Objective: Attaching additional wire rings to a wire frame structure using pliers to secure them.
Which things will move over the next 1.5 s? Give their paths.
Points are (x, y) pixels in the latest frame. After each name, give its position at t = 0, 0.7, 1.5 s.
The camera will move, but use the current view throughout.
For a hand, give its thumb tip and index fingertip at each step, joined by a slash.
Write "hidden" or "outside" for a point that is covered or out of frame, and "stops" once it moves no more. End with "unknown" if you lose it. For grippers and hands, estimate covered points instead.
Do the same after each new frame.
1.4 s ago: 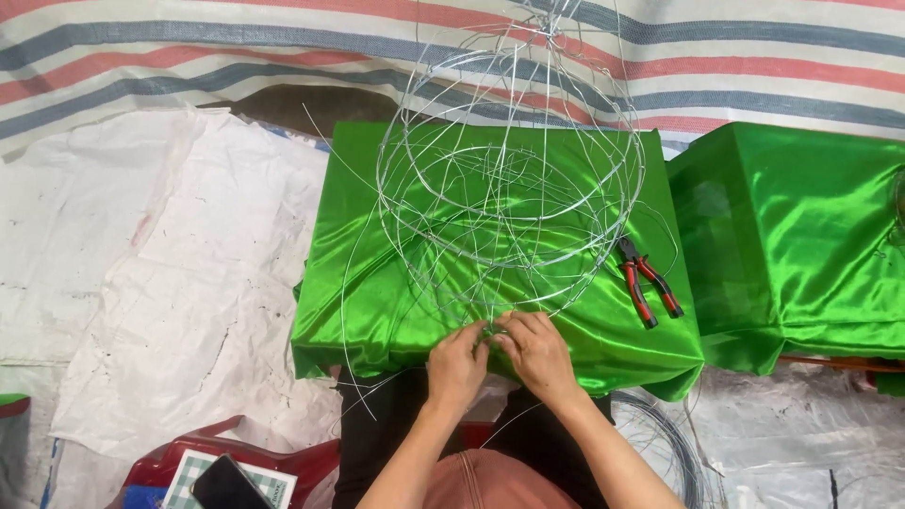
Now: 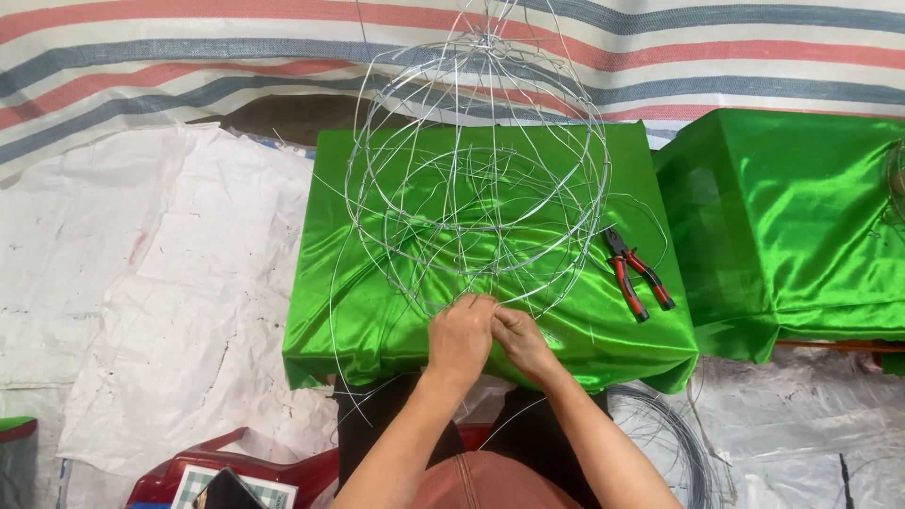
thin curved wire strand: (331, 308) (335, 299) (323, 391)
left hand: (491, 308)/(491, 310) (337, 280)/(330, 267) (284, 369)/(287, 361)
right hand: (476, 318)/(472, 332) (506, 335)/(510, 306) (388, 446)/(381, 415)

